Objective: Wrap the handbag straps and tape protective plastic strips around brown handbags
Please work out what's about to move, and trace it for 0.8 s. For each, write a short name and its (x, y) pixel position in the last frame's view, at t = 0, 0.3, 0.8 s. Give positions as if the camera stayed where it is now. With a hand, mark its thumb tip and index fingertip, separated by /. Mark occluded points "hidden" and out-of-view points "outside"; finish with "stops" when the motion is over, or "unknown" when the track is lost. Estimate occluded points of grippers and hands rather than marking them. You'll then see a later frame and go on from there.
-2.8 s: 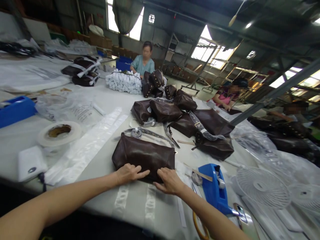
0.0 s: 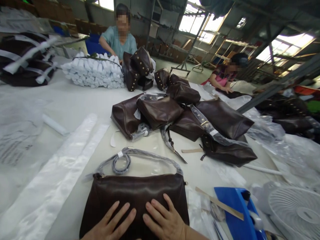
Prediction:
brown leather handbag: (136, 205) (134, 211) (133, 222)
left hand: outside/(144, 237) outside outside

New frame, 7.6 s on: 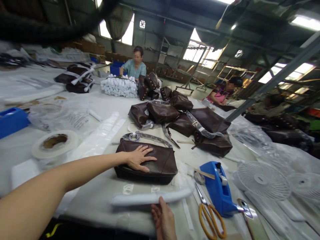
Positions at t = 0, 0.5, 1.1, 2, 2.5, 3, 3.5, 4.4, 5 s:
white foam roll: (151, 199) (141, 179) (146, 183) (141, 183) (142, 181) (145, 179) (144, 180) (145, 181) (114, 171)
left hand: (147, 172)/(156, 159) (149, 172)/(156, 159) (137, 182)/(155, 166) (132, 175)/(154, 175) (136, 176)/(154, 173) (144, 180)/(156, 170) (138, 187)/(156, 170) (138, 176)/(156, 174) (142, 176)/(156, 177)
right hand: (160, 196)/(159, 197) (146, 178)/(146, 181) (143, 188)/(145, 184) (174, 180)/(170, 177) (167, 189)/(161, 184) (161, 185)/(157, 180) (166, 186)/(161, 181) (163, 181)/(161, 179) (154, 166)/(158, 165)

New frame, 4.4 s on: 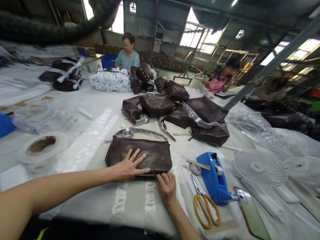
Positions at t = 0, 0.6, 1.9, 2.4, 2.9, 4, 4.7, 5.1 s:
white foam roll: (140, 177) (106, 170) stops
clear plastic strip: (150, 202) (150, 202) (157, 138) (158, 137) (158, 133) (155, 157) (155, 152) (155, 159)
right hand: (157, 176)/(156, 174) (147, 162)/(151, 161) (158, 139)/(159, 137) (161, 137)/(159, 135) (155, 130)/(155, 133) (159, 175)/(154, 175) (154, 162)/(154, 155) (166, 197)/(158, 184)

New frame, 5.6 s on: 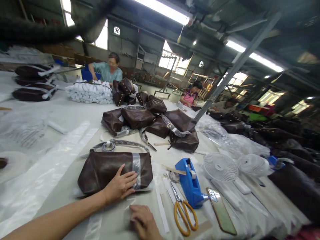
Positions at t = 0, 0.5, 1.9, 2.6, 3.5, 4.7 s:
clear plastic strip: (137, 170) (135, 175) (137, 175) (137, 173) (135, 176) (134, 177)
left hand: (134, 189)/(139, 180) (132, 194)/(137, 185) (131, 182)/(136, 178) (136, 203)/(139, 186) (132, 202)/(139, 191) (132, 203)/(139, 191)
right hand: (134, 219)/(130, 220) (133, 222)/(128, 224) (139, 175)/(138, 179) (139, 176)/(136, 179) (205, 187)/(205, 194) (215, 219)/(210, 220)

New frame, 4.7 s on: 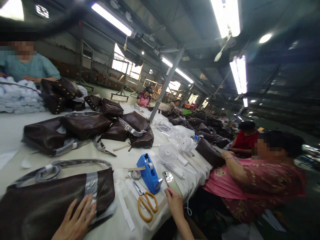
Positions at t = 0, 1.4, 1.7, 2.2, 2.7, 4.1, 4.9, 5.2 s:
brown leather handbag: (56, 203) (59, 201) (65, 197) (69, 195) (70, 190) (69, 195) stops
clear plastic strip: (91, 190) (91, 180) (87, 198) (95, 168) stops
clear plastic strip: hidden outside outside (19, 185) (24, 153) (34, 157) (26, 160) (28, 159)
left hand: (92, 219)/(99, 202) (95, 206)/(98, 196) (81, 195)/(87, 190) (36, 170)/(37, 169) (57, 173)/(49, 164) (48, 161)/(46, 159) (36, 160)/(31, 153) (33, 163)/(31, 154)
right hand: (166, 189)/(163, 191) (100, 156)/(96, 154) (83, 169)/(85, 164) (78, 176)/(78, 169) stops

